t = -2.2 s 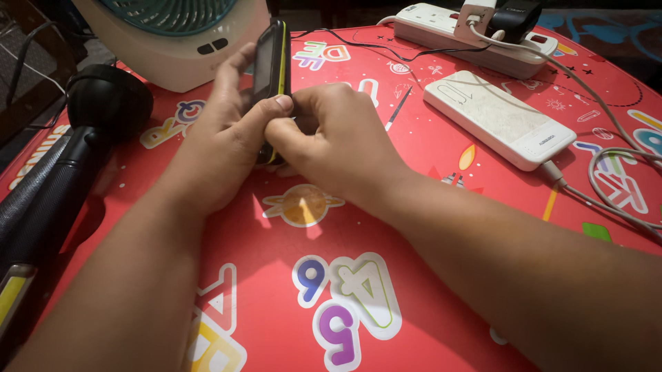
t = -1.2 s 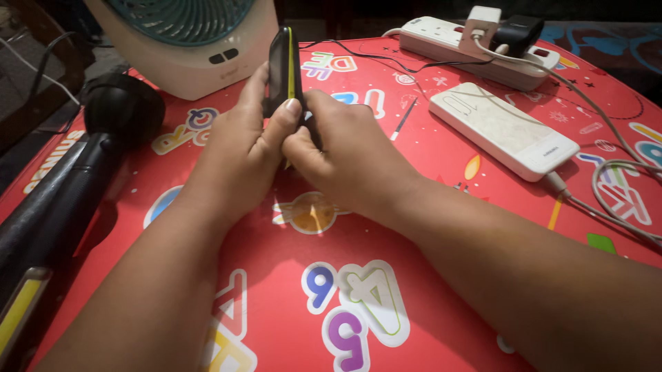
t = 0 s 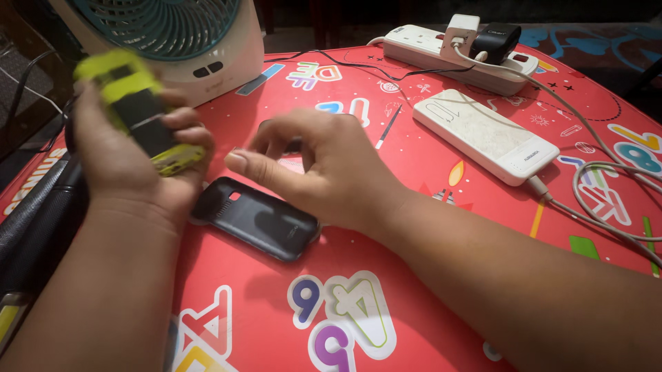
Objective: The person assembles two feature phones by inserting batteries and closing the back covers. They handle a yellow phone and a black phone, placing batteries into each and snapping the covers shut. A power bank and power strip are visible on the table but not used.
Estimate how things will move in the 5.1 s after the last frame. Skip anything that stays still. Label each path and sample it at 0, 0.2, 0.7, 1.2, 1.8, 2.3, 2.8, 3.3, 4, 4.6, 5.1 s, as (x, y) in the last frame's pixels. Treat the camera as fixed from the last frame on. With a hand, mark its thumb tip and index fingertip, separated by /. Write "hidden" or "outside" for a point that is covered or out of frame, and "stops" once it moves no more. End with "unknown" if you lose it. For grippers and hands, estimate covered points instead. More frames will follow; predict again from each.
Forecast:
yellow feature phone: (140, 114) (206, 106) (247, 125) (250, 124) (229, 118) (200, 110) (241, 182) (256, 308) (258, 249) (277, 243) (280, 246)
black phone back cover: (255, 218) (255, 218) (255, 218) (255, 218) (255, 218) (255, 218) (255, 218) (255, 218) (255, 218) (255, 218) (190, 228)
black phone battery: (147, 123) (213, 125) (255, 144) (258, 145) (267, 147) (283, 141) (299, 131) (291, 144) (322, 204) (329, 232) (329, 232)
dark blue-black feature phone: (295, 146) (295, 146) (295, 146) (295, 146) (295, 146) (295, 146) (295, 146) (295, 146) (295, 146) (295, 146) (311, 141)
dark blue phone back cover: (295, 144) (295, 144) (295, 144) (295, 144) (295, 144) (295, 144) (295, 144) (295, 144) (295, 144) (295, 144) (311, 137)
left hand: (76, 68)/(148, 71) (120, 46)/(232, 81) (154, 46)/(271, 107) (200, 74)/(273, 102) (178, 72)/(259, 89) (153, 67)/(224, 97) (200, 111)/(227, 158) (237, 247)/(229, 229) (265, 257)/(225, 203) (334, 302)/(321, 246) (214, 244)/(171, 197)
right hand: (240, 170)/(257, 154) (224, 219)/(224, 97) (242, 217)/(252, 115) (248, 216)/(261, 114) (251, 190)/(289, 113) (273, 149)/(280, 131) (272, 140)/(271, 119) (270, 147)/(275, 107) (311, 197)/(307, 181) (311, 154)/(311, 128) (320, 166)/(316, 123)

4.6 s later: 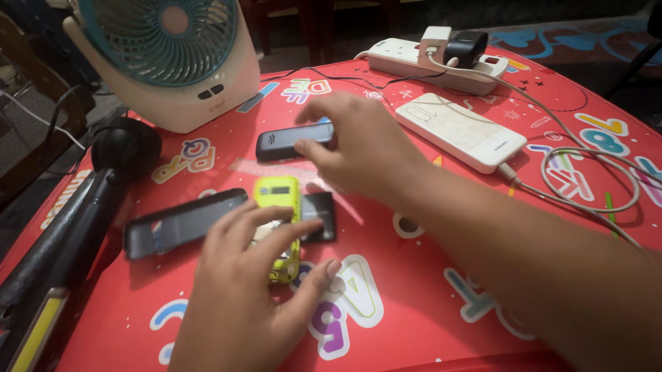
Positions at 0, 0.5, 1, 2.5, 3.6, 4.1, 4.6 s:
black phone back cover: (184, 223) (205, 217) (212, 205) hidden hidden hidden hidden
dark blue-black feature phone: (298, 143) (306, 138) (319, 127) (289, 104) (265, 103) (271, 110) (269, 111)
dark blue phone back cover: (298, 139) (307, 135) (319, 124) (294, 102) (269, 102) (274, 109) (272, 110)
left hand: (327, 271)/(315, 223) (225, 230)/(187, 192) (236, 213)/(179, 197) (302, 140)/(310, 103) (269, 114)/(275, 108) (274, 116)/(280, 113) (281, 121)/(289, 127)
right hand: (305, 149)/(304, 127) (314, 161)/(310, 124) (319, 145)/(321, 110) (310, 165)/(303, 129) (302, 160)/(286, 121) (306, 168)/(282, 133) (304, 167)/(278, 133)

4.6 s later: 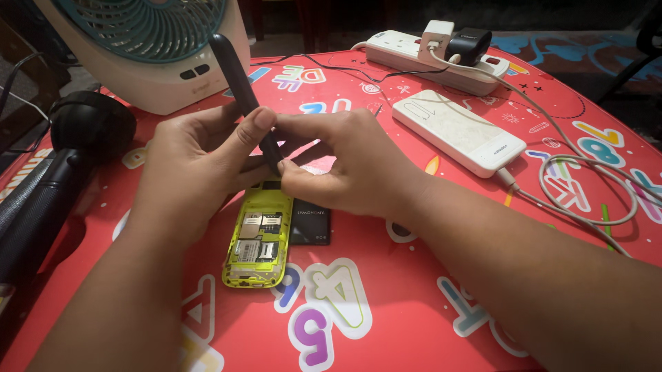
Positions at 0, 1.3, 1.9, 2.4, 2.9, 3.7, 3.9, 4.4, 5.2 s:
dark blue-black feature phone: (246, 101) (246, 101) (236, 99) (227, 97) (209, 102) (236, 110) (241, 109) (236, 90) (249, 106)
dark blue phone back cover: (250, 100) (252, 98) (265, 85) (266, 81) (309, 88) (322, 102) stops
black phone battery: hidden hidden hidden hidden (220, 104) (244, 134) (250, 135) (239, 125) (255, 134)
left hand: (262, 113)/(273, 120) (278, 153)/(280, 132) (283, 152)/(280, 116) (263, 133)/(266, 113) (217, 119)/(234, 98) (185, 88)/(261, 111) (197, 89)/(267, 108) (169, 83)/(240, 138) (198, 98)/(267, 109)
right hand: (286, 166)/(258, 126) (291, 170)/(262, 116) (296, 150)/(266, 115) (313, 124)/(293, 63) (335, 106)/(319, 96) (260, 200)/(256, 103) (259, 199)/(257, 102) (257, 190)/(261, 124) (261, 197)/(266, 99)

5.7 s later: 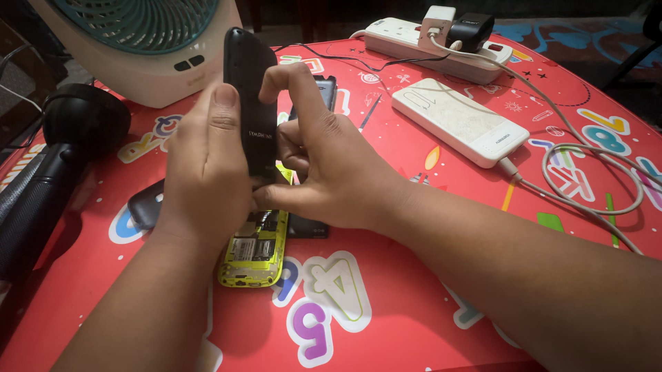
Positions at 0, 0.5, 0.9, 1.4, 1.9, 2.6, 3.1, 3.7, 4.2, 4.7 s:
yellow feature phone: (257, 234) (257, 234) (257, 234) (257, 234) (257, 234) (257, 234) (257, 234) (214, 220) (229, 220) (229, 220)
black phone battery: (308, 227) (308, 227) (308, 227) (308, 227) (308, 227) (308, 227) (308, 227) (258, 189) stops
dark blue-black feature phone: (253, 105) (238, 100) (212, 91) (112, 85) (142, 94) (161, 93) (263, 136) (209, 132) (275, 146) (295, 169)
black phone battery: (261, 136) (267, 138) (257, 119) (295, 91) (284, 107) (284, 109) (323, 116) (325, 115) (340, 172) (340, 172)
left hand: (221, 84)/(255, 97) (208, 83)/(255, 116) (173, 67)/(213, 113) (61, 65)/(124, 83) (91, 80)/(134, 103) (121, 61)/(175, 72) (306, 197)/(247, 122) (253, 183)/(194, 137) (261, 132)/(249, 129) (259, 173)/(241, 136)
right hand: (256, 197)/(268, 105) (243, 195)/(286, 77) (256, 141)/(289, 90) (297, 88)/(308, 57) (285, 103)/(294, 70) (285, 104)/(294, 72) (329, 92)/(318, 82) (322, 110)/(318, 82) (277, 99)/(275, 125) (274, 135)/(286, 107)

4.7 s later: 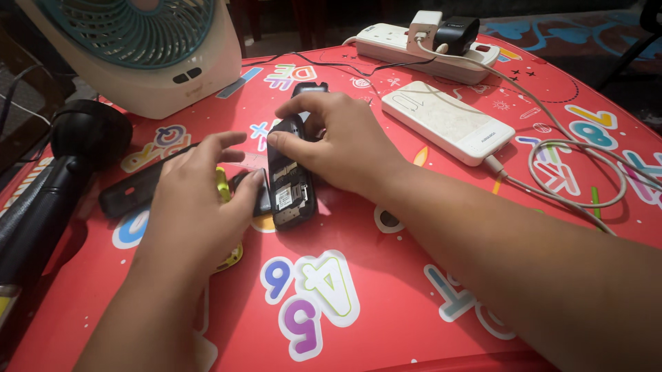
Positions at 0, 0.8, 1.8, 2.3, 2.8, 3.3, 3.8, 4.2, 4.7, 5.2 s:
black phone back cover: (140, 187) (140, 187) (140, 187) (140, 187) (140, 187) (168, 174) (145, 147) (178, 132) (212, 148) (211, 149)
dark blue-black feature phone: (291, 173) (295, 187) stops
dark blue phone back cover: (308, 97) (308, 97) (308, 97) (308, 97) (304, 112) (311, 98) (331, 77) (332, 97) (325, 98) (315, 102)
left hand: (257, 177)/(240, 143) (253, 180)/(253, 159) (259, 179)/(254, 162) (258, 180)/(255, 162) (170, 186)/(164, 149) (164, 193)/(157, 173) (123, 164)/(121, 155) (152, 143)/(152, 135) (170, 156)/(174, 127) (193, 150)/(196, 151)
right hand: (270, 140)/(281, 114) (308, 108)/(294, 111) (331, 141)/(326, 136) (327, 140)/(335, 138) (323, 137)/(317, 129) (323, 79)/(327, 87) (324, 61)/(338, 74) (340, 93)/(344, 73) (331, 97)/(335, 84) (303, 143)/(313, 124)

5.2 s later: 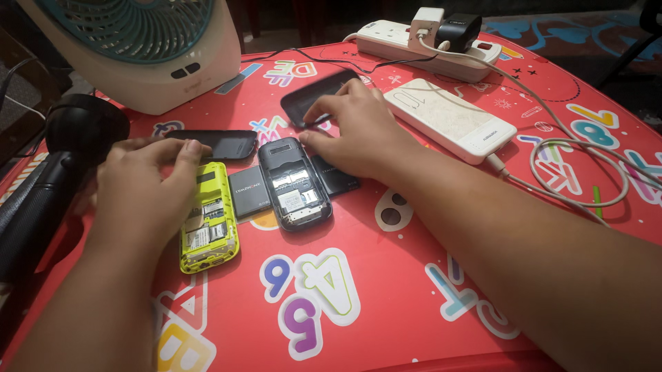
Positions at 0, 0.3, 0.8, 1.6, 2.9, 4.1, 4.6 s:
black phone back cover: (210, 145) (207, 145) (191, 148) (181, 144) (237, 142) stops
dark blue phone back cover: (316, 98) (304, 110) (285, 116) (292, 99) (309, 119) (296, 107) (296, 107)
left hand: (192, 146)/(195, 147) (190, 145)/(185, 154) (176, 155)/(167, 157) (179, 156)/(193, 142) (237, 171)/(228, 139) (229, 177)/(231, 144) (232, 178)/(235, 164)
right hand: (303, 140)/(313, 121) (306, 134)/(325, 129) (311, 128)/(326, 123) (269, 205)/(261, 154) (307, 123)/(315, 111) (277, 185)/(276, 150) (278, 185)/(271, 155)

